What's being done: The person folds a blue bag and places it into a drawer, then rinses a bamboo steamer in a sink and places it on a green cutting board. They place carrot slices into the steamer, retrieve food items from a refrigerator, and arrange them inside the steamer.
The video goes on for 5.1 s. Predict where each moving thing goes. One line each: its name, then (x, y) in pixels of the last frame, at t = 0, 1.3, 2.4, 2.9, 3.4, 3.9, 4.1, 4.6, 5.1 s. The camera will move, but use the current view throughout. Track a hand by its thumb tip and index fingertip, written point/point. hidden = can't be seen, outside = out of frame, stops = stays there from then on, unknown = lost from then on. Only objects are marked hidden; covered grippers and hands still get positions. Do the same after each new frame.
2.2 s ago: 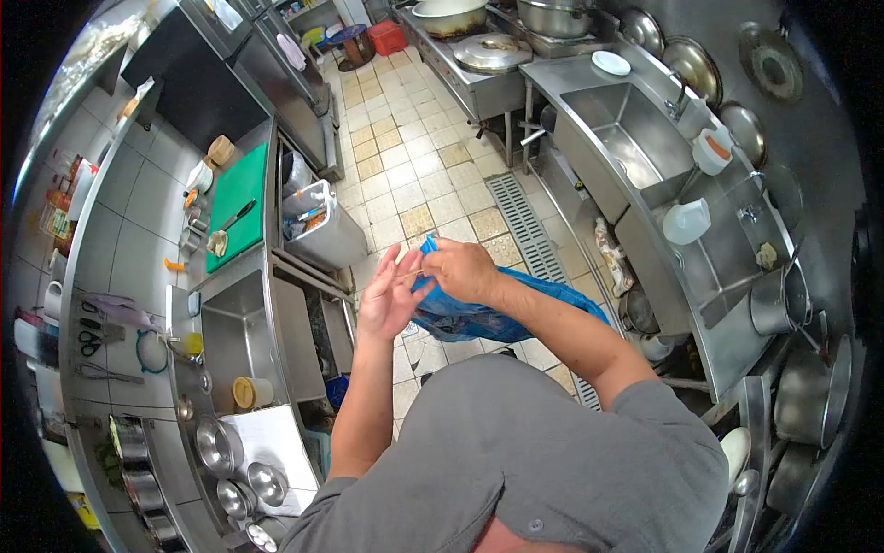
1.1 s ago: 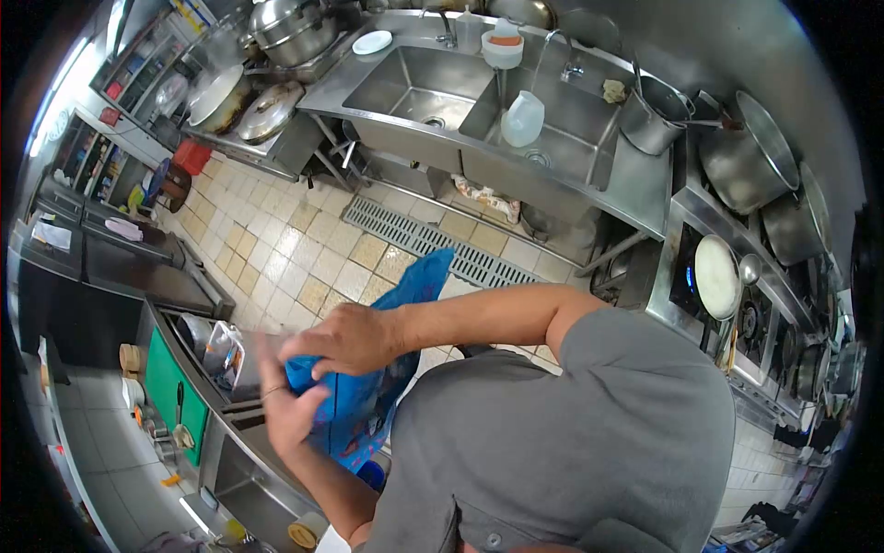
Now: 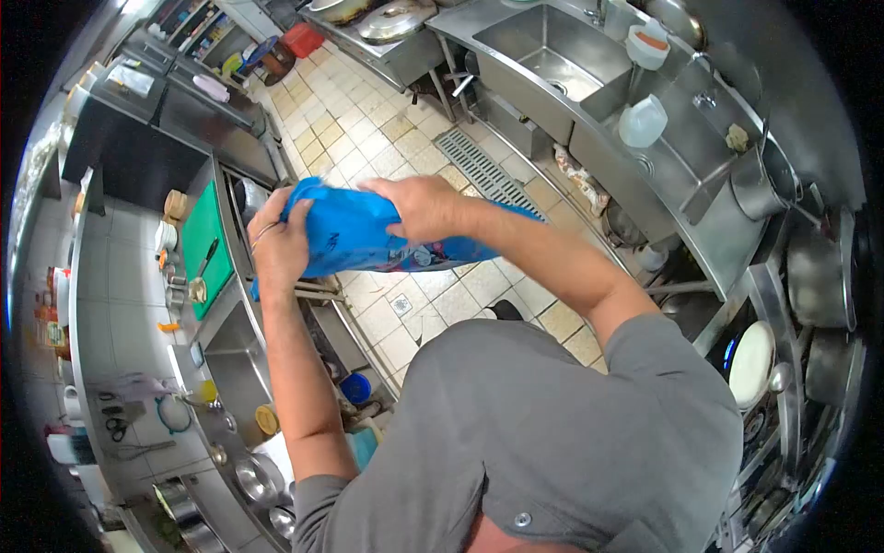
blue rice bag: (373, 235) (309, 259) (385, 191) (372, 248) (389, 232) (437, 198) (409, 214) (400, 202) (409, 240)
left hand: (304, 198)/(298, 190) (178, 193)/(182, 188) (293, 211)/(294, 201) (330, 306)/(327, 296) (326, 320)/(341, 308) (311, 320)/(305, 305) (338, 323)/(322, 305) (338, 304)/(338, 300) (326, 340)/(338, 320)
right hand: (395, 228)/(369, 187) (451, 167)/(453, 98) (457, 10)/outside (407, 80)/(409, 80) outside outside outside outside outside

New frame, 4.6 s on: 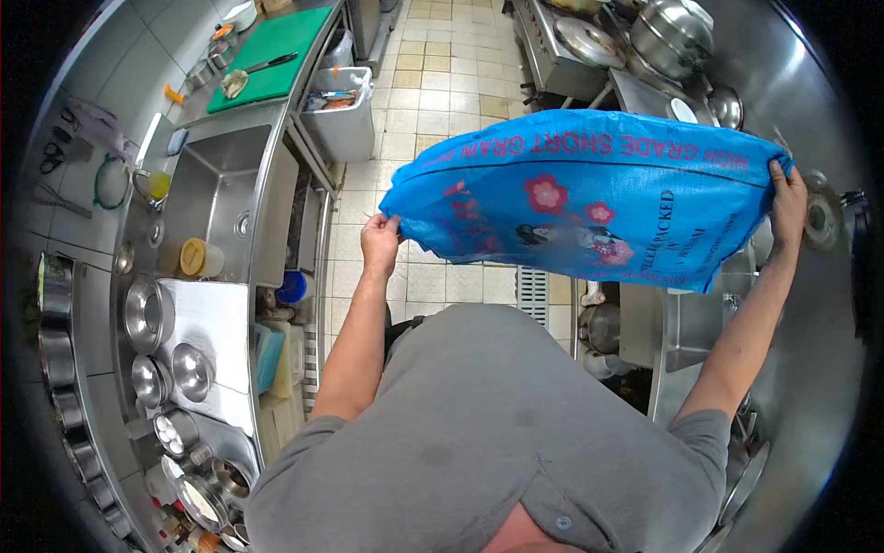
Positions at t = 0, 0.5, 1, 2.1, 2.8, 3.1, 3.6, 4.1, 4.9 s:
blue rice bag: (580, 200) (562, 233) (593, 206) (604, 204) (591, 134) (608, 190) (630, 227) (640, 182) (449, 39)
left hand: (398, 213)/(397, 209) (361, 236)/(387, 227) (392, 199)/(394, 184) (497, 63)/(501, 64) outside (554, 16)/outside (548, 53)/(546, 48) outside unknown
right hand: (773, 156)/(766, 153) (757, 167)/(754, 164) (772, 157)/(765, 151) (694, 229)/(691, 220) (656, 200)/(649, 184) (656, 202)/(646, 188) (675, 250)/(673, 243) (666, 264)/(672, 257) (540, 18)/(527, 24)

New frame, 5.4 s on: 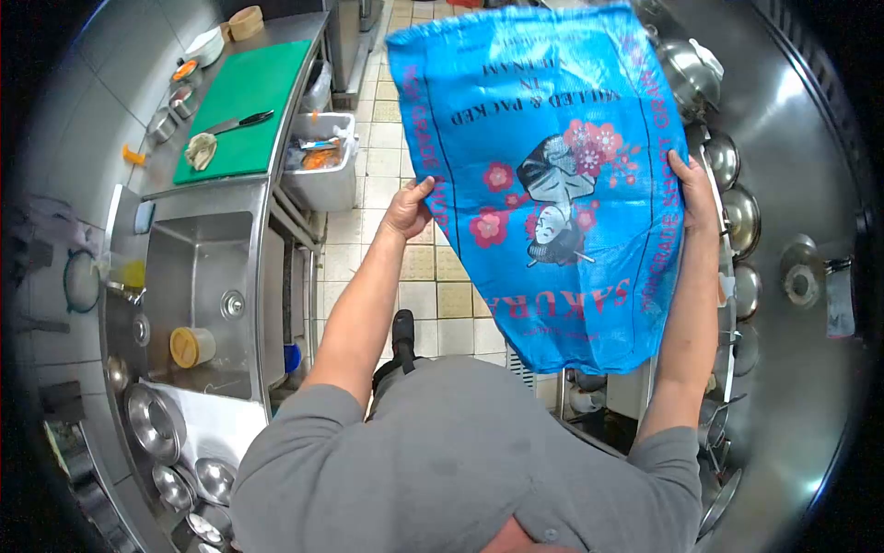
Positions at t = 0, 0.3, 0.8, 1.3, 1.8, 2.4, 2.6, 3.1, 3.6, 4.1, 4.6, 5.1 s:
blue rice bag: (546, 180) (534, 220) (504, 240) (473, 260) (492, 249) (536, 207) (531, 183) (522, 162) (512, 161) (513, 153) (520, 150) (536, 128)
left hand: (430, 173)/(445, 167) (418, 152)/(434, 147) (492, 177)/(489, 174) (339, 236)/(338, 247) (363, 232)/(357, 190) (459, 214)/(458, 223) (461, 198)/(461, 202) (439, 193)/(450, 179) (442, 204)/(448, 187) (448, 192)/(446, 175) (437, 151)/(439, 145) (528, 92)/(529, 84)
right hand: (670, 148)/(659, 145) (658, 170)/(648, 170) (612, 230)/(635, 206) (580, 249)/(578, 244) (592, 248)/(586, 247) (612, 197)/(605, 184) (602, 176)/(596, 156) (595, 167)/(593, 162) (586, 170)/(583, 159) (583, 162)/(586, 157) (590, 158)/(589, 148) (558, 108)/(573, 71)

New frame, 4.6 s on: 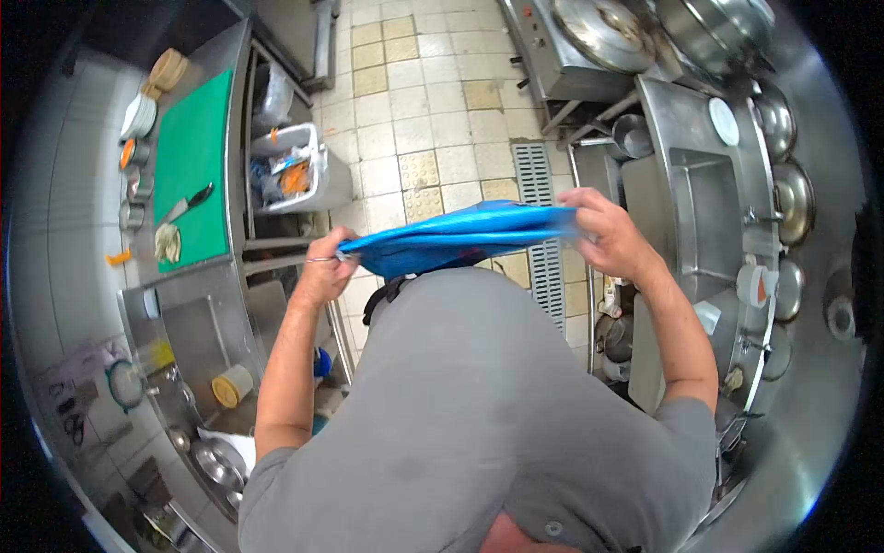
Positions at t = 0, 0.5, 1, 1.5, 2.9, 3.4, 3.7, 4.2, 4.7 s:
blue rice bag: (456, 238) (464, 226) (484, 206) (494, 195) (668, 240) (619, 218) (616, 209) (600, 203) (530, 244)
left hand: (355, 249)/(355, 241) (442, 159)/(441, 143) (292, 118)/(251, 91) (385, 93)/(383, 83) (547, 171)/(544, 146) (479, 135)/(480, 126) (451, 119)/(451, 103) (428, 79)/(411, 71) (566, 163)/(569, 121)
right hand: (570, 234)/(569, 221) (491, 198)/(513, 113) (610, 151)/(608, 144) (585, 192)/(582, 167) (728, 245)/(733, 238) (690, 219)/(706, 189) (686, 210)/(706, 181) (691, 192)/(706, 178) (577, 169)/(567, 127)

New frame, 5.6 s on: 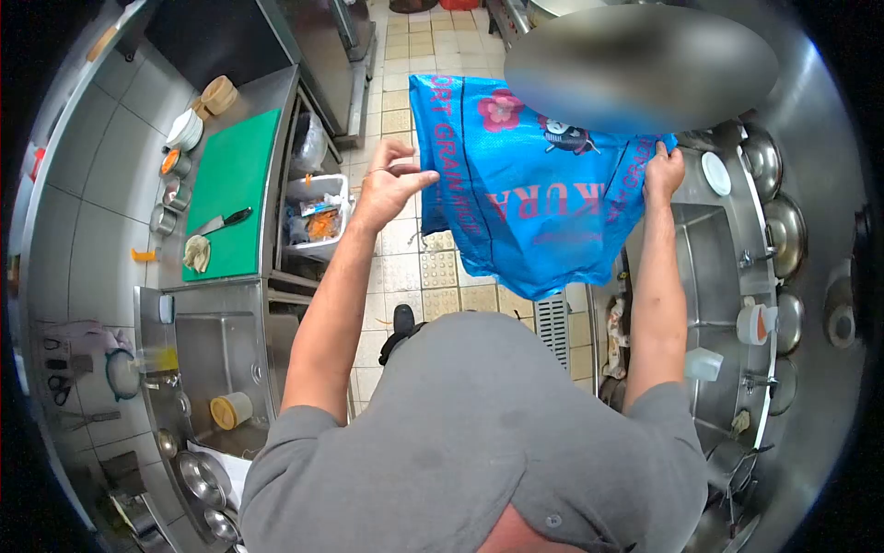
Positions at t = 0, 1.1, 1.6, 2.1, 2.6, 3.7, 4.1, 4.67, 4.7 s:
blue rice bag: (539, 187) (599, 214) (584, 216) (579, 223) (588, 224) (599, 228) (590, 221) (582, 247) (582, 247)
left hand: (437, 171)/(411, 142) (482, 155)/(515, 149) (459, 123)/(487, 117) (459, 136)/(485, 129) (459, 136)/(476, 143) (464, 208)/(471, 186) (453, 176)/(466, 171) (426, 176)/(459, 185) (421, 173)/(453, 183)
right hand: (660, 136)/(658, 144) (726, 168)/(722, 166) (717, 188)/(715, 189) (711, 198)/(709, 203) (712, 206)/(712, 209) (728, 198)/(727, 197) (732, 193)/(730, 193) (738, 201)/(736, 197) (738, 202)/(736, 199)

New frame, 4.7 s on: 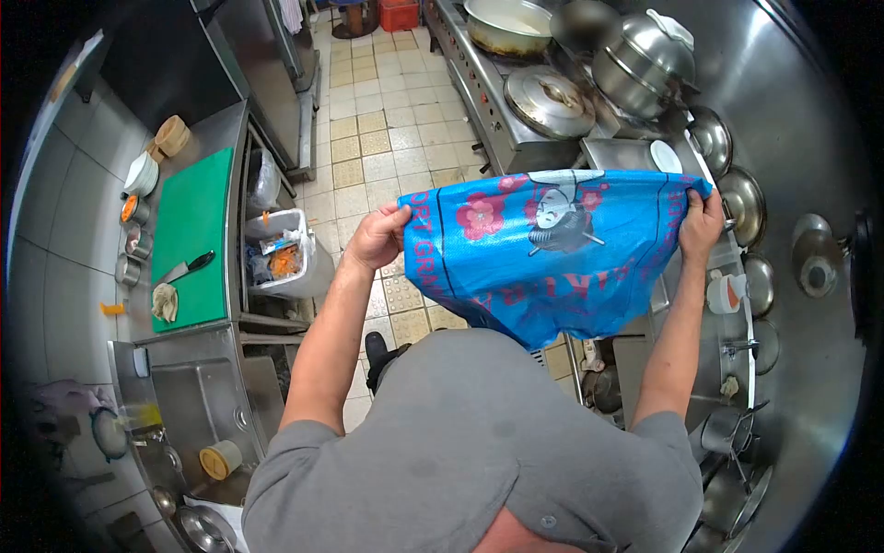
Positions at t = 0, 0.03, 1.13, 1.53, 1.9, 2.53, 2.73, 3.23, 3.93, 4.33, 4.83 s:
blue rice bag: (546, 252) (545, 252) (548, 245) (559, 286) (550, 268) (517, 205) (518, 208) (478, 221) (460, 219) (471, 228) (526, 266)
left hand: (386, 201)/(418, 207) (380, 200)/(412, 206) (400, 209)/(422, 208) (410, 330)/(430, 315) (394, 243)/(403, 228) (411, 164)/(408, 134) (398, 174)/(399, 139) (358, 215)/(359, 182) (351, 207)/(341, 182) (354, 251)/(348, 233) (394, 262)/(394, 245)
right hand: (691, 184)/(689, 181) (692, 184)/(690, 182) (680, 200)/(679, 202) (694, 240)/(693, 242) (682, 219)/(680, 214) (631, 150)/(626, 153) (635, 147)/(628, 148) (570, 200)/(564, 189) (561, 192)/(556, 176) (567, 217)/(564, 200) (498, 355)/(503, 344)

